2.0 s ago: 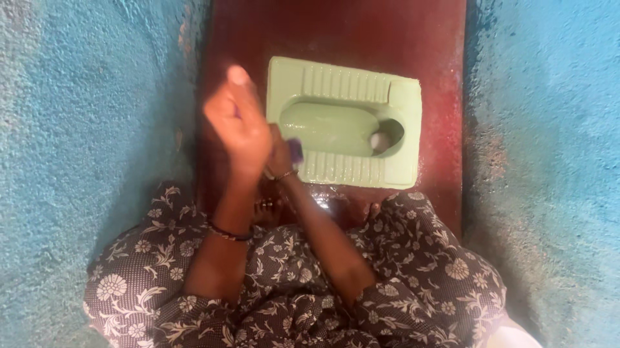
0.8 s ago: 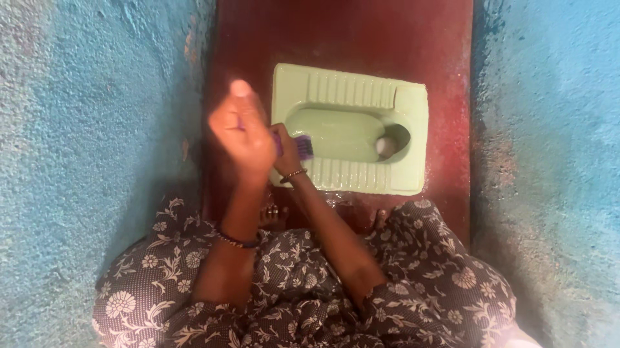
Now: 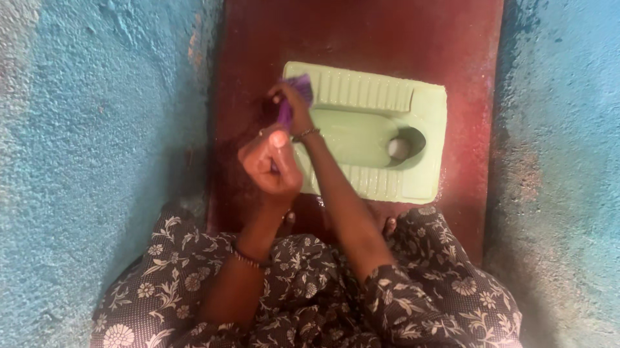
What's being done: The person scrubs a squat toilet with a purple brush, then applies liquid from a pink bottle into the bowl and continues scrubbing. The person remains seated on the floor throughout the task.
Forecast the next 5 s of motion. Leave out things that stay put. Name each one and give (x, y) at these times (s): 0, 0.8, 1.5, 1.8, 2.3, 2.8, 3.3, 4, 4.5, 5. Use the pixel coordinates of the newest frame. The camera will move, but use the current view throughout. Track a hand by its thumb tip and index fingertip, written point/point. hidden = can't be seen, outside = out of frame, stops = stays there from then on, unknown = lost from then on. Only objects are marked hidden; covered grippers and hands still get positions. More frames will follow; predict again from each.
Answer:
purple toilet brush: (286, 111) (349, 118) (374, 148) (333, 124) (362, 135) (297, 120) (332, 120) (344, 127) (340, 128) (383, 146)
left hand: (278, 134)/(275, 160) (312, 143)/(320, 165) (308, 143)/(319, 166) (279, 148)/(297, 172) (292, 136)/(303, 159) (227, 146)/(251, 161) (308, 162)/(319, 175) (283, 145)/(296, 168) (268, 144)/(288, 159) (339, 158)/(341, 178)
right hand: (268, 116)/(274, 93) (347, 105)/(345, 93) (381, 142)/(375, 131) (327, 119)/(327, 106) (364, 126)/(361, 118) (296, 112)/(292, 102) (325, 108)/(326, 101) (348, 119)/(348, 114) (343, 116)/(343, 108) (382, 138)/(381, 130)

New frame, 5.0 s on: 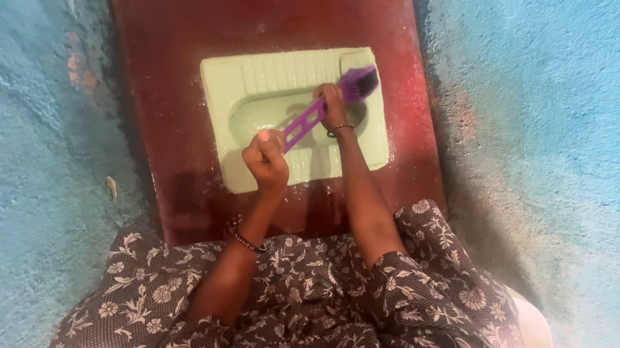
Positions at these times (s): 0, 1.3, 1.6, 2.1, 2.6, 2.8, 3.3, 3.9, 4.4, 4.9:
purple toilet brush: (318, 111) (328, 102) (327, 136) (318, 160) (298, 164) (321, 164) (288, 167) (283, 168) (302, 167) (303, 165)
left hand: (265, 134)/(276, 154) (278, 124)/(290, 147) (249, 116)/(266, 141) (257, 148)/(271, 169) (263, 168)/(269, 188) (263, 164)/(269, 187) (207, 184)/(229, 198) (220, 181)/(235, 201) (240, 179)/(250, 201) (219, 164)/(232, 191)
right hand: (322, 104)/(319, 96) (330, 97)/(326, 87) (332, 127)/(333, 122) (325, 143)/(325, 139) (297, 147)/(295, 138) (332, 145)/(328, 138) (296, 147)/(293, 140) (288, 146)/(284, 141) (308, 145)/(304, 140) (312, 150)/(309, 142)

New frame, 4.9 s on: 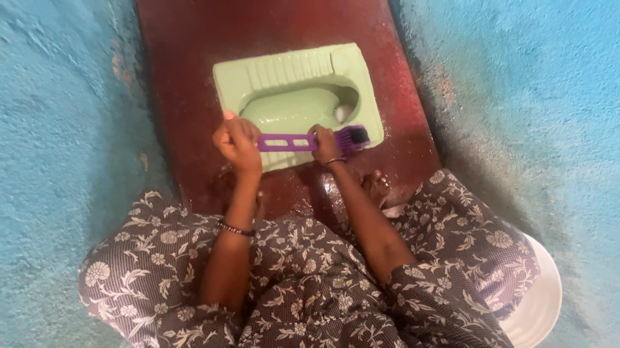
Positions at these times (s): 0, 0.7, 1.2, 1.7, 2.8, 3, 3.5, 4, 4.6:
purple toilet brush: (303, 142) (320, 148) (315, 146) (292, 150) (308, 153) (295, 154) (301, 151) (315, 154) (312, 154)
left hand: (228, 112)/(240, 141) (250, 117)/(263, 144) (249, 111)/(257, 139) (262, 124)/(267, 150) (261, 127)/(266, 153) (265, 128)/(266, 153) (259, 131)/(264, 156) (261, 124)/(263, 151) (255, 124)/(260, 150)
right hand: (315, 144)/(311, 136) (333, 149)/(329, 140) (329, 146)/(326, 141) (293, 151)/(292, 143) (317, 151)/(315, 144) (302, 153)/(298, 146) (309, 152)/(304, 144) (326, 152)/(323, 146) (322, 151)/(320, 145)

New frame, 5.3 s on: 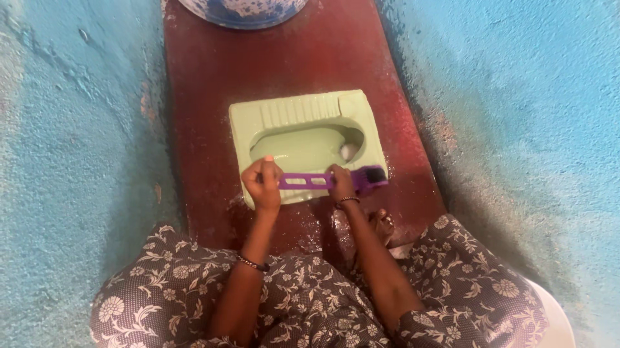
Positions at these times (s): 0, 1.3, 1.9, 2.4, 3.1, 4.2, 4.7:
purple toilet brush: (319, 182) (318, 176) (312, 177) (300, 177) (309, 177) (293, 179) (296, 178)
left hand: (269, 157)/(272, 181) (270, 148)/(271, 172) (254, 145)/(258, 169) (265, 151)/(268, 175) (259, 149)/(262, 174) (273, 160)/(270, 180) (278, 161)/(268, 187)
right hand: (329, 178)/(328, 174) (326, 173)/(325, 168) (322, 176)/(320, 170) (307, 178)/(305, 173) (319, 176)/(316, 170) (298, 178)/(294, 171) (300, 179)/(299, 167)

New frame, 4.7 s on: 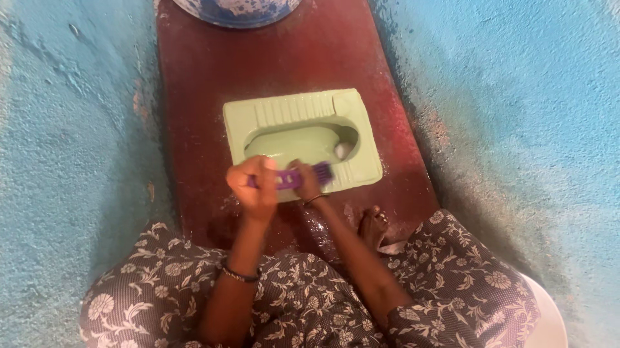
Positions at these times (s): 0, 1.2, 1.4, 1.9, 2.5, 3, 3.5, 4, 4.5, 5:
purple toilet brush: (289, 179) (304, 177) (285, 182) (302, 177) (288, 178) (272, 184) (298, 177) (306, 180) (289, 177) (282, 184)
left hand: (269, 161)/(259, 187) (259, 154)/(254, 179) (287, 172)/(269, 193) (257, 151)/(250, 174) (229, 152)/(234, 175) (254, 164)/(255, 181) (270, 161)/(271, 182) (253, 150)/(256, 174) (234, 146)/(239, 170) (272, 165)/(269, 187)
right hand: (294, 181)/(292, 169) (315, 174)/(312, 166) (282, 174)/(280, 168) (311, 174)/(310, 171) (297, 175)/(297, 172) (269, 184)/(270, 168) (300, 179)/(301, 170) (318, 182)/(314, 171) (296, 178)/(294, 171) (275, 180)/(272, 173)

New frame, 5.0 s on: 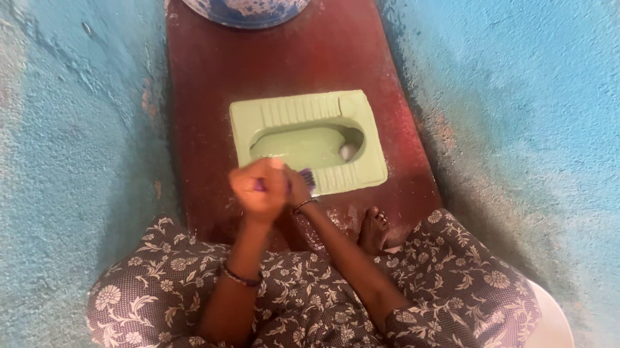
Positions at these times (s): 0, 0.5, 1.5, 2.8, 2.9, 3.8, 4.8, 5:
purple toilet brush: (286, 184) (290, 180) (284, 186) (223, 192) (223, 187) (247, 190) (303, 182) (298, 182)
left hand: (274, 164)/(272, 186) (260, 161)/(253, 188) (301, 177)/(287, 204) (178, 142)/(191, 170) (180, 140)/(183, 174) (205, 149)/(206, 179) (237, 155)/(241, 160) (252, 157)/(253, 182)
right hand: (279, 180)/(277, 172) (295, 178)/(292, 170) (264, 196)/(264, 191) (233, 203)/(230, 191) (229, 200)/(227, 190) (255, 198)/(251, 194) (318, 180)/(316, 177) (307, 175)/(305, 174)

